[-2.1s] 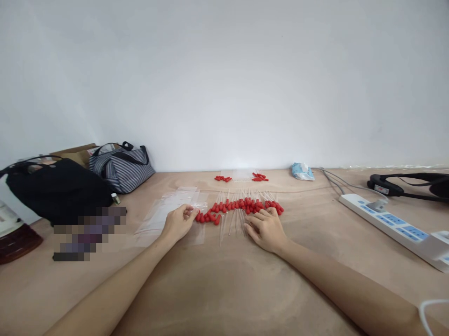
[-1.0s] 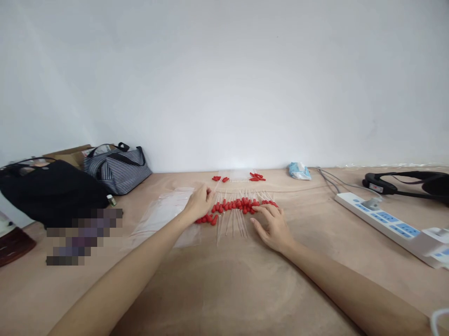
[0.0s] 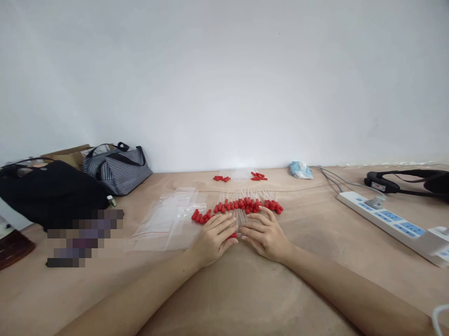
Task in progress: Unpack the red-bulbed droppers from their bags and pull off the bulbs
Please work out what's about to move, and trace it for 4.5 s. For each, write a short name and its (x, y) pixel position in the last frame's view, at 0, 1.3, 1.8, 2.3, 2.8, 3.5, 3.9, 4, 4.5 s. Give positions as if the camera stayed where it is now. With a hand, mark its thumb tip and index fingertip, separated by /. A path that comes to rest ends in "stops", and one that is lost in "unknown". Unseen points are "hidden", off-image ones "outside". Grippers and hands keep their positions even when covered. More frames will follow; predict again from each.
red dropper bulb: (233, 236) (233, 239) (230, 225) (227, 214) (195, 202) hidden hidden hidden hidden
clear glass dropper tube: (243, 235) (244, 238) (258, 221) hidden hidden hidden hidden hidden hidden
left hand: (237, 239)/(240, 229) (233, 239)/(236, 241) (217, 222)/(224, 210) (230, 217)/(230, 218) (202, 204)/(200, 204) (221, 207)/(215, 212) (219, 202)/(216, 207) (216, 200)/(213, 205) (221, 225)/(221, 229)
right hand: (244, 236)/(239, 233) (250, 236)/(247, 237) (263, 223)/(254, 217) (257, 224)/(255, 227) (246, 241)/(247, 227) (251, 245)/(247, 226) (247, 238)/(246, 226) (248, 237)/(247, 225) (251, 231)/(250, 214)

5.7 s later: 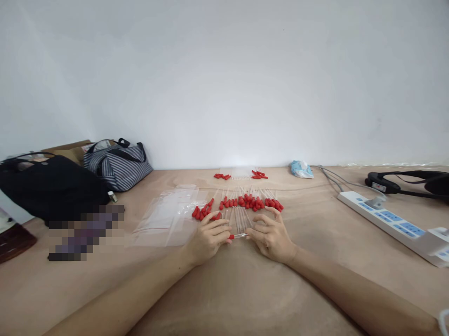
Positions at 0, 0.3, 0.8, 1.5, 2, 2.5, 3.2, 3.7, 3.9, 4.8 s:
red dropper bulb: (231, 237) (210, 223) (197, 203) hidden hidden hidden hidden hidden hidden hidden
clear glass dropper tube: (243, 235) (260, 226) hidden hidden hidden hidden hidden hidden hidden hidden
red dropper bulb: (211, 202) (211, 202) (211, 202) (222, 214) (232, 225) (244, 211) (234, 232) (233, 234) (225, 230) (194, 204)
clear glass dropper tube: hidden hidden hidden hidden (247, 222) (258, 215) (243, 232) (243, 234) (247, 230) hidden
left hand: (232, 238)/(233, 239) (209, 222)/(215, 219) (200, 206)/(197, 200) (214, 196)/(209, 198) (235, 225)/(233, 226) (226, 239)/(221, 229) (235, 235)/(235, 235) (231, 234)/(233, 240) (224, 231)/(226, 235) (206, 203)/(203, 205)
right hand: (249, 234)/(245, 236) (259, 224)/(255, 223) (251, 217)/(246, 215) (241, 226)/(242, 216) (248, 223)/(245, 214) (259, 217)/(257, 217) (247, 233)/(243, 233) (248, 234)/(247, 236) (252, 230)/(250, 231) (247, 226)/(250, 220)

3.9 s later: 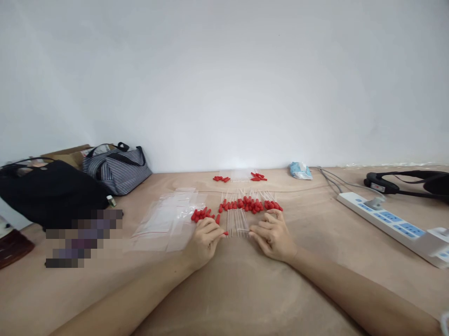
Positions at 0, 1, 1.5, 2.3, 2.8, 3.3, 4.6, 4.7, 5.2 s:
red dropper bulb: (225, 233) (194, 207) hidden hidden hidden hidden hidden hidden hidden
red dropper bulb: hidden hidden hidden (220, 215) (228, 236) (232, 240) hidden hidden hidden
clear glass dropper tube: hidden hidden hidden (239, 205) (242, 235) (242, 239) hidden hidden hidden
red dropper bulb: hidden hidden hidden (214, 199) (205, 196) stops
left hand: (224, 234)/(226, 238) (206, 205)/(203, 208) (227, 203)/(223, 208) (220, 214)/(222, 216) (234, 237)/(235, 231) (232, 240)/(233, 243) (191, 202)/(191, 204) (190, 200)/(190, 202) (206, 196)/(203, 197)
right hand: (252, 233)/(250, 234) (247, 228)/(250, 223) (255, 222)/(255, 220) (254, 225)/(259, 200) (245, 235)/(240, 233) (248, 238)/(244, 239) (245, 231)/(246, 221) (243, 235)/(245, 222) (255, 220)/(252, 221)

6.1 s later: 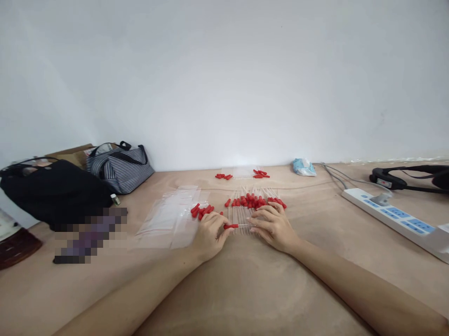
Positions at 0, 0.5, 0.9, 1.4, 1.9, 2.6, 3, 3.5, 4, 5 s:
red dropper bulb: (231, 226) (235, 230) (237, 234) (236, 234) (220, 228) (197, 200) hidden hidden hidden hidden
clear glass dropper tube: (246, 225) (246, 229) (247, 233) (247, 233) (267, 221) hidden hidden hidden hidden hidden
red dropper bulb: (227, 203) (227, 203) (227, 203) (227, 203) (227, 203) (227, 203) (227, 203) (227, 203) (229, 210) (233, 230)
left hand: (231, 228)/(229, 229) (237, 234)/(239, 231) (235, 235)/(238, 238) (233, 234)/(237, 239) (221, 229)/(227, 230) (203, 199)/(201, 193) (202, 194)/(200, 198) (228, 199)/(220, 203) (227, 199)/(223, 204) (236, 232)/(238, 223)
right hand: (252, 228)/(247, 222) (251, 230)/(248, 230) (253, 232)/(250, 232) (254, 232)/(252, 233) (271, 222)/(268, 226) (267, 222)/(264, 224) (260, 230)/(257, 221) (263, 242)/(256, 222) (260, 235)/(257, 218) (250, 230)/(242, 228)

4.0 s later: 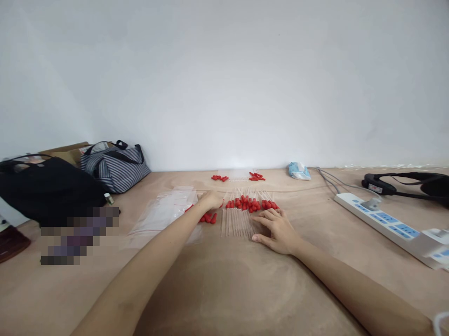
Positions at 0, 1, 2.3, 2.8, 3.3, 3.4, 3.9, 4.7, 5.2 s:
red dropper bulb: (223, 212) (226, 232) (189, 202) hidden hidden hidden hidden hidden hidden
clear glass dropper tube: hidden (239, 232) (260, 218) hidden hidden hidden hidden hidden hidden
red dropper bulb: hidden hidden hidden hidden hidden (232, 200) (231, 197) (228, 231) (231, 236)
clear glass dropper tube: hidden hidden hidden hidden hidden hidden (237, 190) (242, 230) (242, 235)
left hand: (223, 201)/(218, 206) (229, 234)/(231, 226) (189, 205)/(189, 197) (190, 203)/(189, 201) (236, 204)/(230, 206) (240, 203)/(234, 205) (236, 199)/(231, 204) (227, 235)/(229, 226) (229, 236)/(232, 239)
right hand: (253, 238)/(251, 221) (243, 232)/(236, 230) (267, 222)/(261, 220) (256, 226)/(255, 225) (255, 245)/(252, 224) (255, 244)/(251, 224) (253, 239)/(251, 222) (243, 232)/(240, 230) (244, 236)/(241, 236)

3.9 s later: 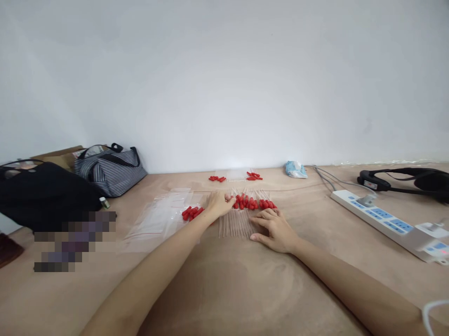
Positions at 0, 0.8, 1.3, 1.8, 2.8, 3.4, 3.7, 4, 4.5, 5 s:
red dropper bulb: (229, 198) (226, 232) (229, 237) (229, 240) (206, 206) hidden hidden hidden hidden hidden
clear glass dropper tube: (234, 190) (240, 231) (239, 236) (239, 239) (256, 217) hidden hidden hidden hidden hidden
red dropper bulb: hidden hidden hidden hidden hidden (240, 195) (229, 196) (222, 229) (228, 239) (231, 242)
clear glass dropper tube: hidden hidden hidden hidden hidden hidden hidden (238, 220) (241, 239) (240, 242)
left hand: (234, 200)/(229, 205) (224, 236)/(227, 227) (227, 237)/(230, 240) (225, 238)/(230, 244) (215, 208)/(209, 208) (247, 195)/(237, 202) (235, 197)/(230, 204) (220, 231)/(217, 233) (228, 242)/(226, 238) (229, 244)/(233, 245)
right hand: (251, 239)/(249, 222) (241, 232)/(238, 231) (242, 237)/(239, 237) (244, 238)/(241, 239) (262, 220)/(258, 222) (253, 222)/(253, 226) (257, 218)/(255, 219) (250, 228)/(247, 210) (243, 241)/(238, 238) (243, 242)/(239, 242)

